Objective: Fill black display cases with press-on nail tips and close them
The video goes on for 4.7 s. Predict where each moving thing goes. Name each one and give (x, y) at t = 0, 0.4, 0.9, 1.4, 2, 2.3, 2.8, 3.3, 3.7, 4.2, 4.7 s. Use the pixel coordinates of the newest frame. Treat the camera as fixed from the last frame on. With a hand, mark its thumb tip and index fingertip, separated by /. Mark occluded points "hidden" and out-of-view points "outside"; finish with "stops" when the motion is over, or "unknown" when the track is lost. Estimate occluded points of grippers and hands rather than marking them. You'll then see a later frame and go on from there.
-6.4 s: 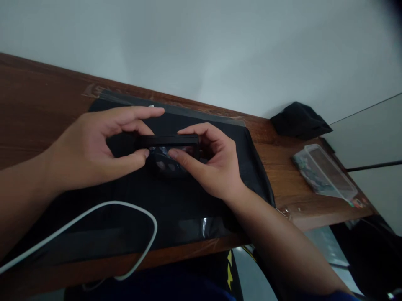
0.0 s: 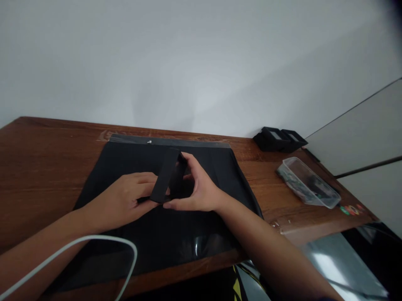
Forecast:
black display case with clear window: (170, 177) (160, 198) (161, 205) (158, 190) (169, 178) (174, 187) (180, 191) (181, 182) stops
left hand: (160, 196)/(166, 199) (163, 211)/(166, 165) (164, 223)/(168, 177) (162, 205)/(153, 158) (159, 180)/(145, 156) (159, 182)/(150, 176) (158, 191)/(170, 198) (160, 218)/(181, 197) (158, 203)/(174, 183) (159, 204)/(172, 179) (158, 204)/(172, 180)
right hand: (165, 214)/(171, 153) (162, 235)/(168, 167) (164, 241)/(170, 179) (159, 217)/(184, 172) (180, 170)/(202, 174) (178, 177)/(198, 170) (191, 162)/(189, 157) (253, 155)/(253, 148) (298, 170)/(300, 173) (286, 179)/(288, 178) (305, 171)/(311, 166)

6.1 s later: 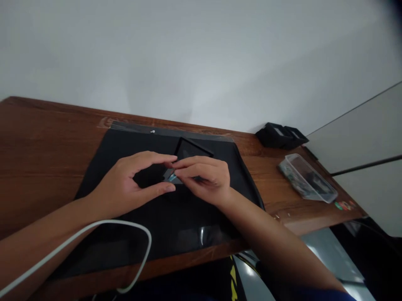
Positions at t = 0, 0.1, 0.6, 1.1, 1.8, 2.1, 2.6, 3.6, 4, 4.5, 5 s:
blue nail tip: (172, 177) (174, 180) (175, 186) (173, 173) (173, 165) (174, 172) (174, 172) (174, 173) stops
left hand: (174, 187)/(177, 162) (175, 187)/(179, 164) (179, 196)/(181, 165) (177, 184)/(177, 159) (171, 169)/(170, 166) (171, 174)/(175, 173) (177, 185)/(180, 180) (171, 170)/(167, 170) (173, 170)/(170, 173) (176, 178)/(172, 170) (170, 176)/(168, 176)
right hand: (175, 177)/(175, 181) (176, 178)/(174, 182) (176, 183)/(173, 187) (174, 177)/(173, 155) (177, 170)/(178, 156) (180, 167)/(178, 158) (178, 171)/(178, 165) (181, 168)/(177, 164) (170, 179)/(170, 177) (170, 181)/(176, 174) (180, 174)/(175, 173)

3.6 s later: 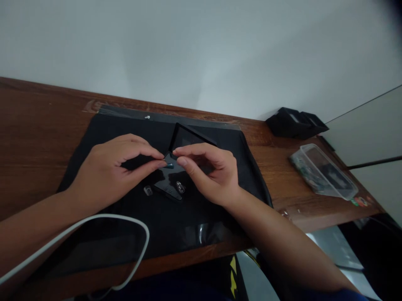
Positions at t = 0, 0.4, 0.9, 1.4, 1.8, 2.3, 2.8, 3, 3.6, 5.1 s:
dark jeweled nail tip: (180, 187) (180, 187) (180, 187) (180, 187) (180, 187) (180, 187) (180, 187) (180, 187) (180, 187) (181, 177)
left hand: (164, 162)/(161, 161) (166, 162)/(163, 165) (170, 171)/(167, 162) (165, 168)/(165, 167) (165, 162)/(165, 165) (157, 173)/(166, 174) (168, 170)/(166, 166) (164, 169)/(169, 167) (167, 165)/(163, 167) (150, 193)/(140, 183)
right hand: (175, 161)/(171, 155) (161, 174)/(163, 170) (162, 175)/(170, 166) (176, 165)/(171, 164) (167, 173)/(168, 166) (159, 195)/(166, 175) (174, 171)/(170, 171) (180, 170)/(173, 175) (177, 170)/(171, 170) (189, 177)/(175, 174)

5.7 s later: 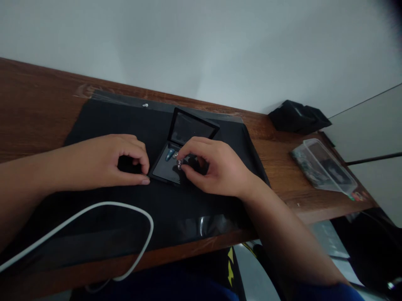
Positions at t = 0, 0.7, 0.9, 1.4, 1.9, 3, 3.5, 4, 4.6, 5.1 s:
nail tip with crescent moon: (153, 172) (161, 161) (162, 164) (166, 172) (170, 182) (169, 171) (169, 176) (171, 184) (190, 157) (189, 167)
left hand: (150, 178)/(142, 176) (162, 161)/(152, 160) (169, 169)/(157, 170) (170, 176)/(162, 180) (170, 197)/(165, 196) (169, 173)/(170, 173) (175, 178)/(160, 184) (175, 184)/(157, 191) (166, 153)/(157, 166) (168, 168)/(171, 153)
right hand: (188, 166)/(178, 162) (168, 174)/(168, 160) (167, 184)/(161, 174) (165, 191)/(158, 185) (165, 195)/(156, 181) (172, 174)/(169, 181) (166, 184)/(161, 173) (163, 192)/(160, 181) (178, 171)/(190, 159) (183, 176)/(190, 167)

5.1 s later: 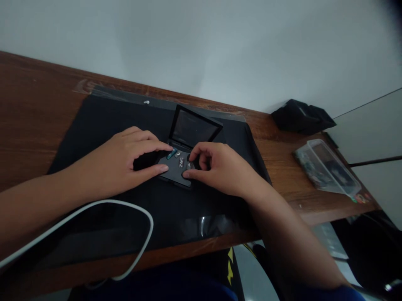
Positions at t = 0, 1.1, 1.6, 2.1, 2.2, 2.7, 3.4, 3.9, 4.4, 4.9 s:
glossy gray nail tip: hidden hidden hidden (356, 143) (279, 157) (185, 166) (179, 160) (201, 160) (198, 165) (196, 163)
silvery nail tip: hidden hidden hidden hidden hidden (178, 168) (174, 174) (172, 170) (171, 168) (170, 166)
left hand: (169, 166)/(171, 151) (168, 167)/(173, 147) (168, 168)/(173, 140) (168, 168)/(169, 137) (171, 173)/(168, 151) (174, 181)/(189, 156) (176, 172)/(181, 169) (174, 174)/(180, 164) (170, 180)/(173, 166) (169, 184)/(170, 166)
right hand: (184, 175)/(191, 166) (348, 162)/(347, 162) (325, 174)/(324, 174) (323, 149)/(349, 135) (262, 166)/(283, 151) (183, 166)/(185, 156) (172, 170)/(186, 162) (199, 151)/(207, 151) (196, 157)/(199, 154) (195, 156)/(194, 158)

